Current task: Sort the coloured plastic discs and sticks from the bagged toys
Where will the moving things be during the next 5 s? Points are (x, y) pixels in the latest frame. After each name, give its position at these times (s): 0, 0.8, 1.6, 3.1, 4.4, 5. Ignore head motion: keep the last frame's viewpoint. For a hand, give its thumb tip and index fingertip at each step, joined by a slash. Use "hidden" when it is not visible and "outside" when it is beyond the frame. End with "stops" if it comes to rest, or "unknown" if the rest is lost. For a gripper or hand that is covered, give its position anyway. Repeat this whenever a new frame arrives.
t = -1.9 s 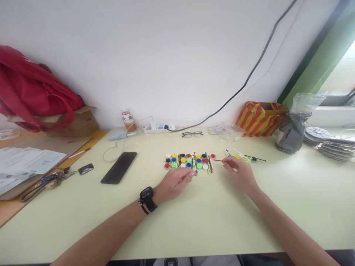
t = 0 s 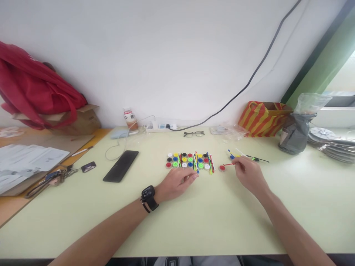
red plastic arrow stick: (230, 164) (197, 192) (199, 186) (199, 188) (199, 193) (193, 191)
red plastic disc: (222, 168) (199, 192) (200, 186) (199, 188) (196, 192) (196, 192)
blue arrow spinner: (232, 157) (232, 157) (232, 157) (232, 157) (234, 163) (204, 193)
yellow arrow spinner: (239, 157) (239, 157) (239, 157) (239, 157) (240, 165) (214, 196)
green arrow spinner: (249, 161) (249, 161) (249, 161) (249, 161) (253, 173) (226, 202)
white arrow spinner: (244, 155) (244, 155) (244, 155) (244, 155) hidden (211, 189)
left hand: (196, 176)/(198, 179) (205, 206)/(206, 184) (198, 188)/(197, 190) (191, 173)/(197, 173) (202, 199)/(199, 198) (203, 199)/(207, 182)
right hand: (238, 165)/(233, 166) (205, 189)/(203, 192) (206, 182)/(204, 182) (211, 172)/(223, 189) (242, 169)/(238, 167) (215, 199)/(209, 197)

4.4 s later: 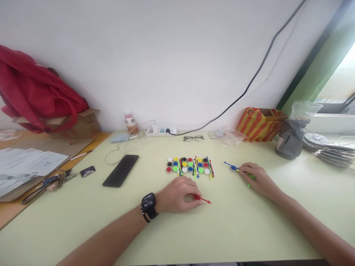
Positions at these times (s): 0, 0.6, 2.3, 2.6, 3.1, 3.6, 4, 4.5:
red plastic arrow stick: (200, 198) (194, 196) (192, 198) stops
blue arrow spinner: (234, 168) (205, 198) (198, 198) stops
yellow arrow spinner: (239, 170) (215, 201) (210, 199) stops
green arrow spinner: (252, 177) (227, 208) (211, 211) stops
white arrow spinner: hidden (211, 194) (204, 193) stops
clear plastic bag: (234, 137) (234, 137) (232, 138) (236, 126) (201, 149) (202, 147) (202, 145) (200, 149)
left hand: (203, 204)/(200, 203) (205, 204)/(208, 187) (206, 209)/(209, 187) (199, 182)/(207, 176) (210, 143)/(203, 147) (200, 138)/(197, 140) (192, 132)/(189, 136) (199, 137)/(196, 140)
right hand: (242, 174)/(237, 172) (216, 205)/(210, 202) (232, 139)/(233, 138) (243, 123)/(245, 118) (209, 139)/(202, 128) (211, 137)/(209, 138) (218, 130)/(215, 131) (204, 139)/(203, 141)

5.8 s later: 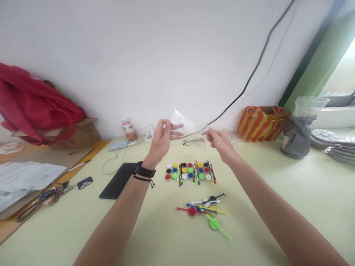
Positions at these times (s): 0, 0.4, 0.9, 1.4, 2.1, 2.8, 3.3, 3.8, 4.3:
clear plastic bag: (187, 129) (195, 134) (191, 142) (193, 140) (196, 149) (199, 143) (203, 145) (197, 146) (188, 145)
left hand: (171, 122)/(173, 127) (182, 138)/(182, 140) (185, 147)/(186, 148) (182, 151)/(186, 132) (195, 158)/(201, 147) (202, 158)/(205, 134) (197, 158)/(205, 133) (191, 160)/(196, 131) (180, 153)/(177, 135)
right hand: (208, 128)/(203, 137) (210, 131)/(210, 132) (206, 149)/(199, 143) (208, 142)/(203, 140) (196, 161)/(185, 159) (201, 139)/(191, 144) (208, 128)/(195, 139) (204, 138)/(200, 145) (219, 198)/(214, 189)

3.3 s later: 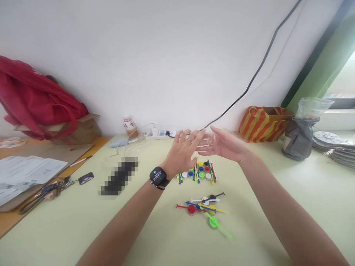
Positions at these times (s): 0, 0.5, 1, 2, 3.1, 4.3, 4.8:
black arrow spinner: (212, 197) (212, 197) (212, 197) (222, 142) (198, 154) (184, 153) (183, 149)
clear plastic bag: (204, 143) (198, 145) (189, 144) (194, 148) (198, 149) (190, 142) (190, 138)
left hand: (198, 157)/(206, 132) (191, 158)/(198, 130) (181, 151)/(178, 133) (184, 160)/(190, 147) (192, 157)/(202, 152) (183, 136)/(195, 147) (186, 145)/(189, 148)
right hand: (209, 127)/(196, 138) (206, 137)/(201, 144) (218, 197)/(214, 188) (222, 143)/(213, 144) (207, 142)/(210, 143) (200, 197)/(194, 190) (198, 205)/(190, 203)

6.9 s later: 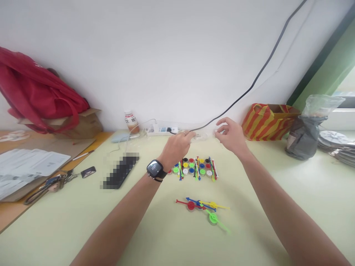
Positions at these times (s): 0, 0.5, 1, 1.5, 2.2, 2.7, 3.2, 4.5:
red plastic arrow stick: (189, 205) (189, 205) (189, 205) (189, 205) (189, 205) (187, 204) (196, 151) (210, 136)
red plastic disc: (191, 205) (191, 205) (191, 205) (191, 205) (191, 205) (190, 207) (194, 150) (212, 133)
blue arrow spinner: (198, 202) (198, 202) (198, 202) (198, 202) (198, 202) (201, 205) (192, 158) (200, 150)
white arrow spinner: (211, 136) (211, 142) (212, 149) (212, 157) hidden hidden hidden hidden
black arrow spinner: hidden (187, 139) (195, 145) (206, 156) (193, 146) (193, 147) hidden hidden
clear plastic bag: (202, 136) (201, 134) (200, 133) (203, 145) (191, 132) (192, 133) (194, 137) (198, 139)
left hand: (187, 142)/(196, 136) (192, 144)/(196, 136) (199, 148)/(198, 140) (199, 160)/(202, 141) (200, 149)/(201, 146) (200, 152)/(200, 149) (199, 159)/(198, 156) (207, 157)/(204, 153)
right hand: (215, 134)/(217, 127) (215, 129)/(219, 126) (212, 131)/(212, 129) (211, 134)/(209, 136) (207, 130)/(211, 132) (191, 210)/(195, 206) (196, 152)/(200, 152) (214, 130)/(212, 130)

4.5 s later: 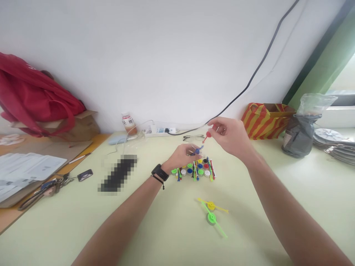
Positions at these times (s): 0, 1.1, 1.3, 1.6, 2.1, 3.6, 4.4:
red plastic arrow stick: (207, 136) (193, 147) (192, 148) hidden hidden hidden hidden
red plastic disc: (209, 134) (191, 146) (191, 147) (190, 148) hidden hidden hidden
blue arrow spinner: (197, 151) (185, 145) (185, 145) (186, 148) (190, 152) (194, 151) (194, 152)
yellow arrow spinner: (211, 205) (211, 205) (212, 209) (203, 180) hidden (201, 150) (202, 150)
green arrow spinner: (211, 218) (211, 218) (211, 220) (198, 190) (217, 132) (205, 151) (204, 151)
clear plastic bag: (196, 140) (190, 134) (190, 134) (190, 137) (197, 144) (200, 146) (199, 147)
left hand: (205, 157)/(202, 153) (199, 150)/(197, 142) (199, 151)/(197, 145) (198, 156)/(198, 150) (202, 161)/(200, 153) (209, 160)/(202, 158) (208, 161)/(206, 154)
right hand: (211, 131)/(209, 130) (206, 199)/(200, 191) (207, 208)/(204, 206) (198, 182)/(197, 182) (226, 126)/(225, 129) (210, 137)/(209, 140) (208, 141)/(209, 144)

